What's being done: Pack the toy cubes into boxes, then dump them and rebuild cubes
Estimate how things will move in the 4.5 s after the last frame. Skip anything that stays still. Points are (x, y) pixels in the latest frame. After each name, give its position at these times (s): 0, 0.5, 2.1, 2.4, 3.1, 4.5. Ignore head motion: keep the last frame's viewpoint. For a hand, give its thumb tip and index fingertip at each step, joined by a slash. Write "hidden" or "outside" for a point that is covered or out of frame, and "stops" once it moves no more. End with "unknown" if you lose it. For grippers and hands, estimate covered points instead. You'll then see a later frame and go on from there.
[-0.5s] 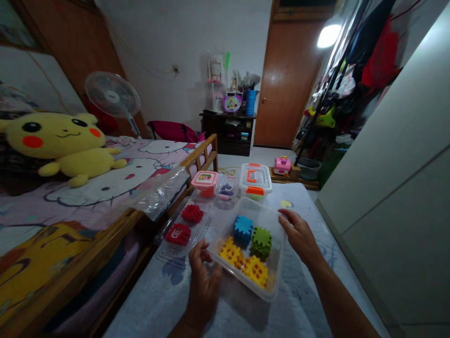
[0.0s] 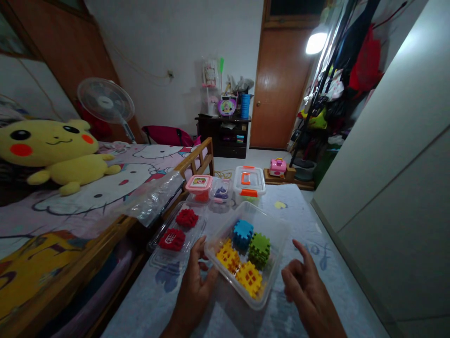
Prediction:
large clear plastic box: (247, 253) (255, 253) (292, 196) stops
blue toy cube: (243, 235) (246, 238) (279, 191) stops
green toy cube: (259, 249) (266, 248) (292, 194) stops
left hand: (213, 262)/(205, 239) (229, 275)/(218, 249) unknown
right hand: (286, 269)/(291, 242) (272, 304)/(270, 303) (312, 210)/(312, 212) (312, 208)/(311, 211) (278, 247)/(274, 229) (264, 253)/(259, 252)

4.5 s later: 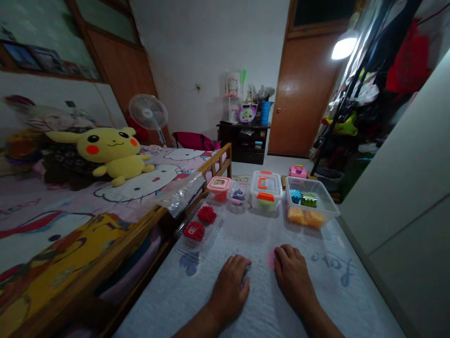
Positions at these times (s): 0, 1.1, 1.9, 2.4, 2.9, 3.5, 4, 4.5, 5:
left hand: (244, 282)/(253, 267) (243, 281)/(251, 275) (244, 281)/(252, 272) (186, 236)/(184, 223) unknown
right hand: (278, 257)/(273, 256) (263, 205)/(270, 192) (239, 212)/(246, 199) (248, 249)/(243, 240) (247, 250)/(241, 246) (247, 250)/(240, 248) (202, 246)/(202, 242) (207, 247)/(207, 255) (212, 246)/(210, 249)

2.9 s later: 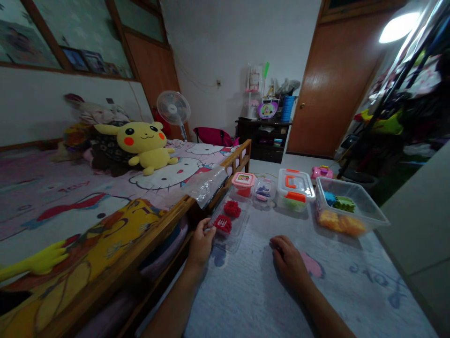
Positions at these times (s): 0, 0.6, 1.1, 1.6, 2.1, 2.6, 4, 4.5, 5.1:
bunch of red toy panels: (227, 217) (227, 217) (227, 217) (227, 219) (227, 219) (230, 217) (298, 265) (293, 268) (287, 268)
clear plastic tray: (227, 225) (228, 225) (229, 223) (229, 224) (230, 223) (232, 224) (302, 256) (303, 252) (285, 248)
clear plastic lid: (228, 218) (228, 218) (229, 217) (229, 216) (231, 213) (232, 216) (289, 245) (264, 231) (233, 231)
right hand: (276, 250)/(268, 244) (275, 249)/(268, 246) (231, 239)/(230, 235) (236, 241)/(236, 248) (242, 240)/(239, 243) (261, 237)/(262, 240) (341, 266)/(344, 273) (331, 268)/(337, 275) (312, 272)/(315, 275)

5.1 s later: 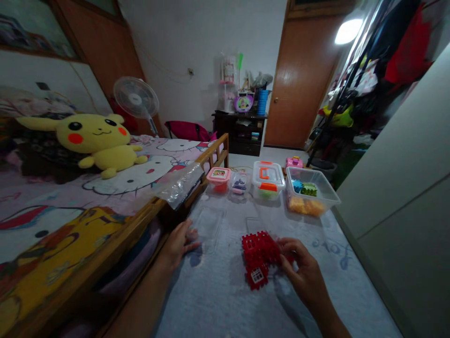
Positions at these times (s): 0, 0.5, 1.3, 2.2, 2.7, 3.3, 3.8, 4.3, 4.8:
bunch of red toy panels: (259, 255) (260, 246) stops
clear plastic tray: (259, 236) (214, 278) (190, 253) stops
clear plastic lid: (208, 228) (202, 214) (207, 209) stops
pink lid with sticker: (219, 174) (219, 174) (219, 174) (219, 174) (219, 174) (220, 173) (220, 174) (220, 168) (228, 174)
left hand: (190, 219)/(193, 223) (194, 208)/(192, 208) (160, 226)/(174, 223) (160, 260)/(162, 263) (173, 241)/(177, 234) (221, 184)/(215, 172) (223, 179)/(219, 174) (222, 175)/(214, 166) (229, 195)/(219, 165)
right hand: (280, 254)/(283, 256) (248, 280)/(240, 282) (218, 243)/(222, 247) (237, 245)/(233, 236) (286, 234)/(283, 229) (286, 234)/(284, 234) stops

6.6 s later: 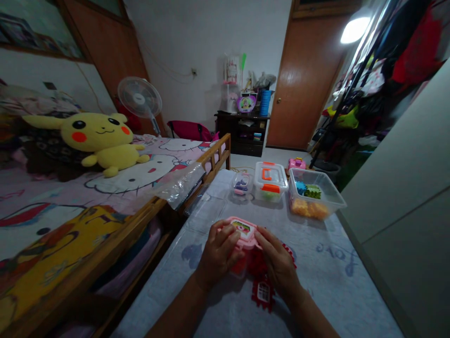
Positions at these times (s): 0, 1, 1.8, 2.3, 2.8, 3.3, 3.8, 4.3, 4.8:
small clear pinkish container: (238, 258) (234, 252) (245, 247) (244, 243) (241, 234) (239, 238) (242, 241) (247, 235) (252, 226)
pink lid with sticker: (240, 231) (234, 234) (249, 251) (247, 254) (246, 252) (250, 243) (281, 224) (290, 224) (294, 222)
bunch of orange toy panels: (238, 264) hidden hidden hidden hidden hidden (244, 241) (247, 236) (270, 245)
left hand: (242, 253)/(244, 236) (227, 237)/(216, 232) (241, 242)/(239, 227) (245, 227)/(244, 228) (244, 243)/(245, 236) (228, 225)/(228, 220) (242, 258)/(230, 215) (254, 256)/(235, 216) (264, 247)/(236, 214)
right hand: (263, 249)/(255, 233) (259, 265)/(248, 249) (266, 240)/(265, 238) (262, 242)/(259, 243) (262, 243)/(261, 246) (269, 238)/(268, 240) (288, 227)/(285, 222) (295, 227)/(291, 217) (298, 227)/(293, 217)

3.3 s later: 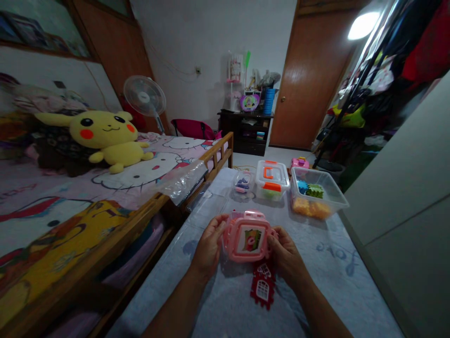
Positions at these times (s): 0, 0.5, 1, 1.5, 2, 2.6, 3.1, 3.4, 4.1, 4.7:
small clear pinkish container: (239, 235) (242, 237) (247, 231) (252, 223) (241, 219) (239, 232) (238, 245) (242, 252) (247, 257) (252, 262)
pink lid with sticker: (250, 239) (281, 222) (291, 222) (294, 220) (294, 223) (256, 246) (254, 249) stops
bunch of orange toy panels: hidden (242, 236) (246, 231) (268, 240) (286, 311) stops
left hand: (228, 221)/(229, 217) (241, 253)/(231, 212) (254, 252)/(236, 213) (263, 244)/(236, 211) (238, 220)/(221, 209) unknown
right hand: (269, 235)/(268, 237) (288, 225)/(286, 220) (296, 225)/(292, 216) (298, 225)/(294, 215) (301, 225)/(297, 217) (276, 235)/(273, 230) (273, 236)/(271, 232) (274, 235)/(271, 232) (274, 239)/(271, 232) (273, 247)/(263, 227)

